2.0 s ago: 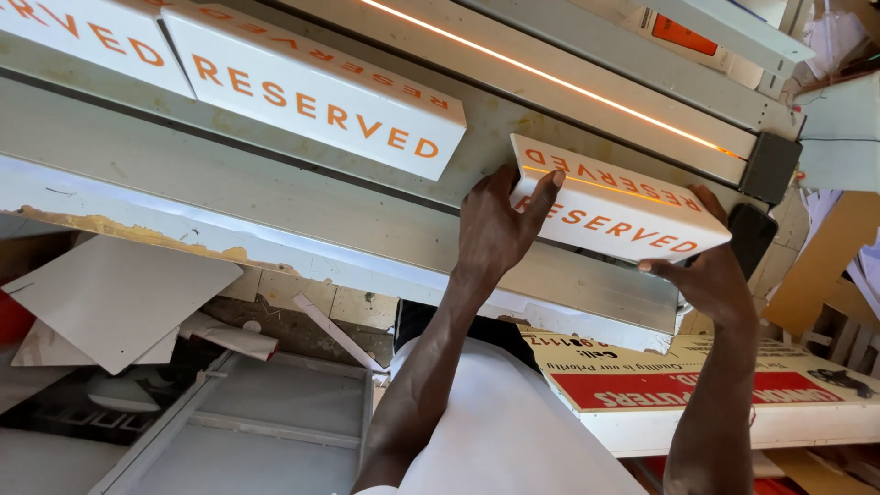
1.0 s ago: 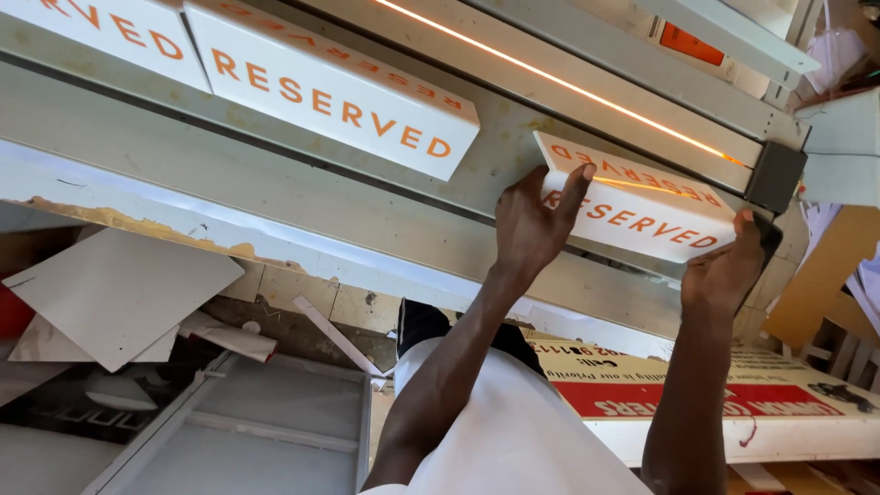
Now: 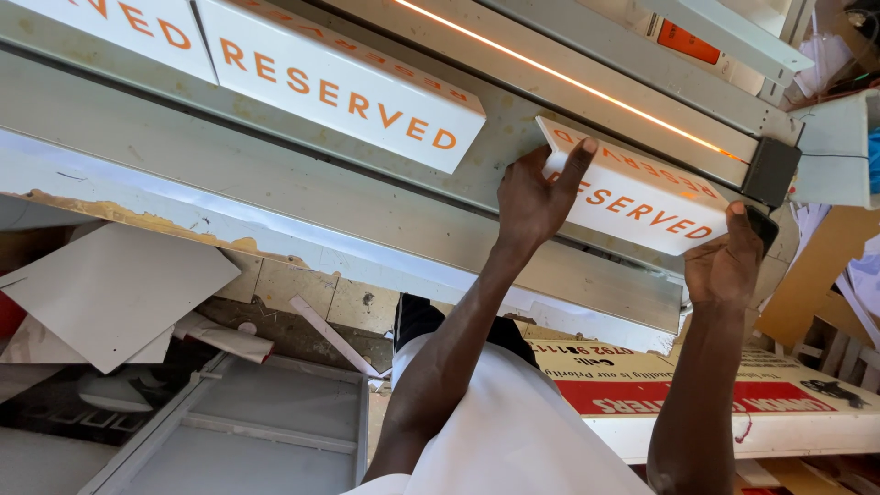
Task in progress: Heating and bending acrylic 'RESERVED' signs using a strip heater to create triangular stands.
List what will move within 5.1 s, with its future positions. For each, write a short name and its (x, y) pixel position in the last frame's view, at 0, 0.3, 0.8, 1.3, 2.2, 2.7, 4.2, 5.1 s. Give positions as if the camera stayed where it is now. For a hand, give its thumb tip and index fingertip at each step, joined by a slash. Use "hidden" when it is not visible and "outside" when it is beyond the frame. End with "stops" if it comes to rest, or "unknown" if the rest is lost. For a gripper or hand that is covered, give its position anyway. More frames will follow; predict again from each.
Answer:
nested pair of folded white acrylic RESERVED signs: (634, 190) (636, 191) (670, 192) (699, 191) (685, 209) (671, 205) (622, 183) (667, 204)
left hand: (590, 141)/(564, 179) (590, 142)/(553, 180) (658, 172)/(607, 200) (702, 207)/(654, 202) (694, 205)/(632, 193) (653, 186)/(620, 176) (578, 123)/(555, 136) (593, 122)/(548, 173)
right hand: (733, 204)/(725, 209) (733, 205)/(726, 213) (760, 217)/(745, 202) (786, 232)/(765, 193) (773, 236)/(749, 198) (764, 231)/(743, 202) (725, 198)/(684, 214) (771, 241)/(731, 241)

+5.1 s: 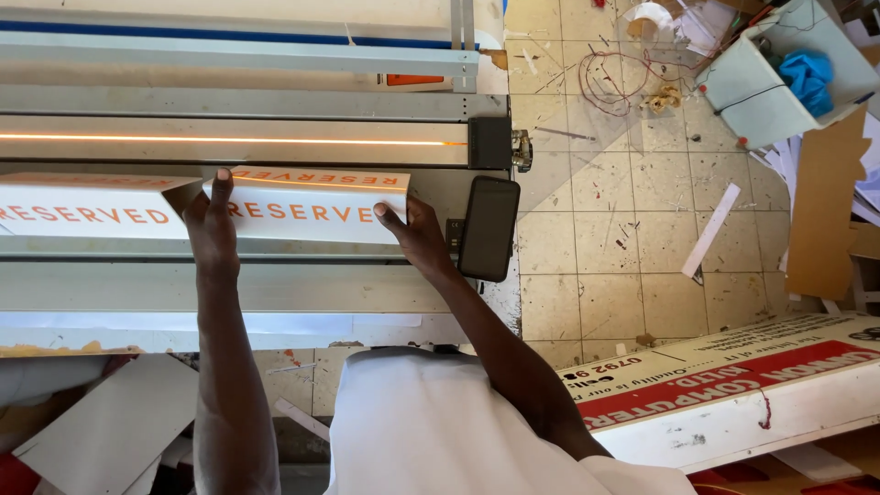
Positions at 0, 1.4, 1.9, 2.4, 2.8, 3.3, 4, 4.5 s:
nested pair of folded white acrylic RESERVED signs: (314, 203) (315, 195) (305, 207) (287, 217) (274, 221) (262, 193) (278, 167) (277, 171)
left hand: (225, 167)/(229, 213) (219, 160)/(226, 193) (228, 161)/(230, 189) (232, 157)/(236, 174) (237, 154)/(240, 181) (232, 153)/(245, 165) (227, 138)/(221, 113) (297, 231)/(251, 171)
right hand: (371, 202)/(373, 213) (386, 205)/(383, 208) (336, 253)/(324, 224) (312, 266)/(299, 233) (266, 290)/(248, 229) (267, 281)/(325, 189) (264, 243)/(345, 149) (312, 255)/(309, 114)

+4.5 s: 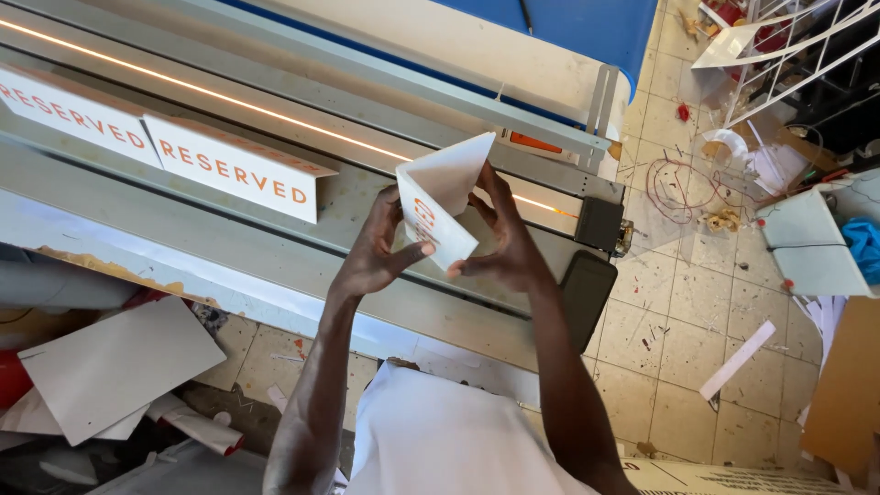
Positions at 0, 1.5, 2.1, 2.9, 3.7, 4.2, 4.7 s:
nested pair of folded white acrylic RESERVED signs: (440, 197) (439, 235) (440, 239) (440, 243) (439, 232) (444, 230) (448, 231)
left hand: (433, 252)/(416, 189) (440, 267)/(441, 197) (440, 264)/(441, 197) (439, 267)/(440, 205) (443, 259)/(441, 196) (446, 257)/(440, 190) (454, 256)/(444, 188)
right hand: (445, 280)/(488, 159) (452, 270)/(462, 185) (454, 276)/(465, 197) (452, 268)/(463, 199) (462, 259)/(460, 188) (532, 256)/(483, 188) (516, 249)/(473, 191)

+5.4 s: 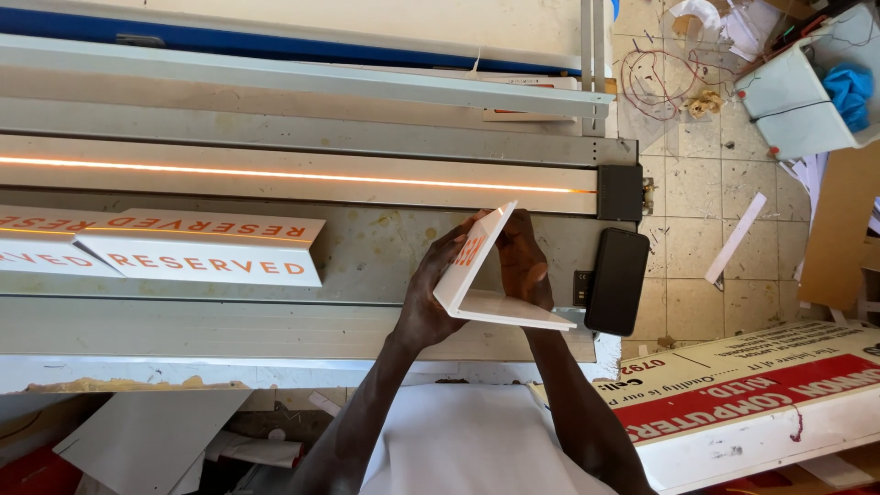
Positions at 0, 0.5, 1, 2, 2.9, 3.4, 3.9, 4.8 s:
nested pair of folded white acrylic RESERVED signs: (481, 276) (479, 276) (479, 275) (476, 276) (475, 282) (478, 275) (466, 279) (511, 294)
left hand: (499, 302)/(468, 235) (491, 302)/(462, 239) (493, 300)/(463, 238) (498, 300)/(460, 239) (497, 307)/(469, 235) (477, 342)/(442, 215) (352, 256)/(490, 187) (492, 281)/(585, 245)
right hand: (549, 272)/(484, 222) (551, 278)/(483, 227) (553, 278)/(482, 228) (577, 294)/(489, 216) (516, 343)/(528, 218) (498, 331)/(514, 218) (495, 335)/(491, 217) (504, 267)/(507, 159)

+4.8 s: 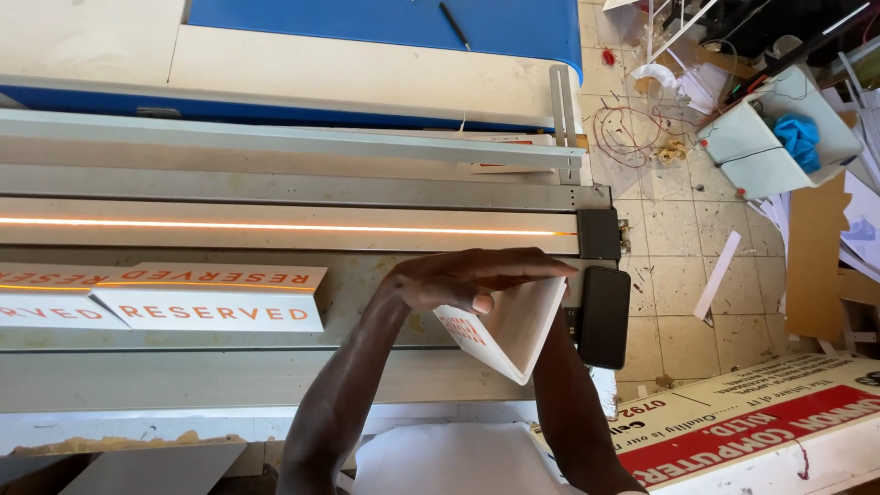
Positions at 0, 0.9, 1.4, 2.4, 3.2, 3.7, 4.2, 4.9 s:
nested pair of folded white acrylic RESERVED signs: (506, 323) (516, 296) (513, 293) (509, 285) (499, 277) stops
left hand: (488, 308)/(567, 274) (490, 376)/(541, 230) (501, 374)/(523, 217) (508, 348)/(503, 219) (495, 360)/(484, 212) (442, 388)/(482, 209) (425, 379)/(485, 212) (421, 369)/(481, 217)
right hand: (497, 300)/(495, 204) (484, 336)/(501, 301) (482, 328)/(491, 300) (509, 331)/(518, 305) (515, 339)/(522, 307) (521, 344)/(526, 309) (525, 351)/(530, 313) (495, 338)/(500, 291)

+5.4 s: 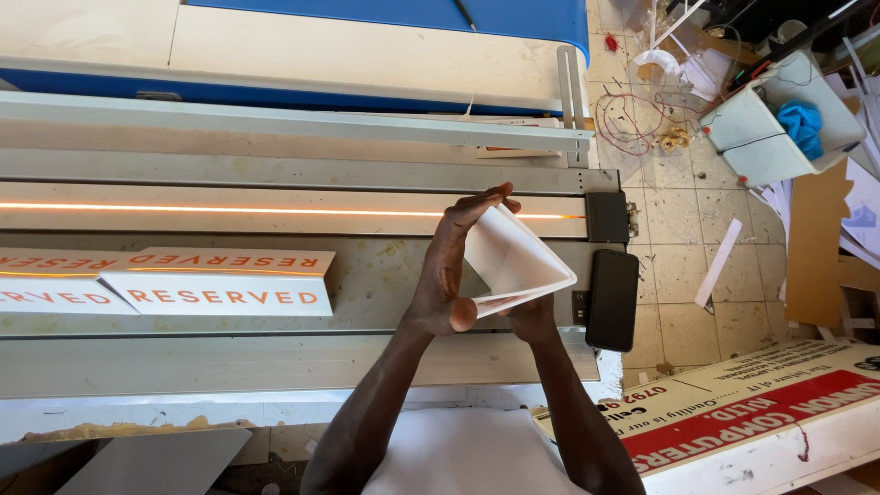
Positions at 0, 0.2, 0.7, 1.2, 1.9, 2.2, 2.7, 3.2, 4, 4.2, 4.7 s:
nested pair of folded white acrylic RESERVED signs: (516, 264) (513, 265) (520, 270) (504, 272) (501, 274) (501, 274) (512, 264) stops
left hand: (451, 348)/(498, 199) (460, 352)/(492, 201) (470, 372)/(480, 201) (462, 389)/(482, 208) (464, 374)/(481, 214) (464, 374)/(478, 216) (463, 366)/(486, 189) (432, 327)/(491, 191) (424, 305)/(460, 213) (424, 296)/(460, 214) (432, 288)/(461, 219)
right hand: (509, 317)/(511, 270) (523, 313)/(520, 253) (553, 301)/(556, 240) (519, 309)/(518, 244) (523, 312)/(521, 258) (523, 315)/(517, 260) (517, 318)/(553, 213) (508, 312)/(525, 238) (495, 306)/(513, 226) (491, 302)/(507, 231) (519, 327)/(528, 275)

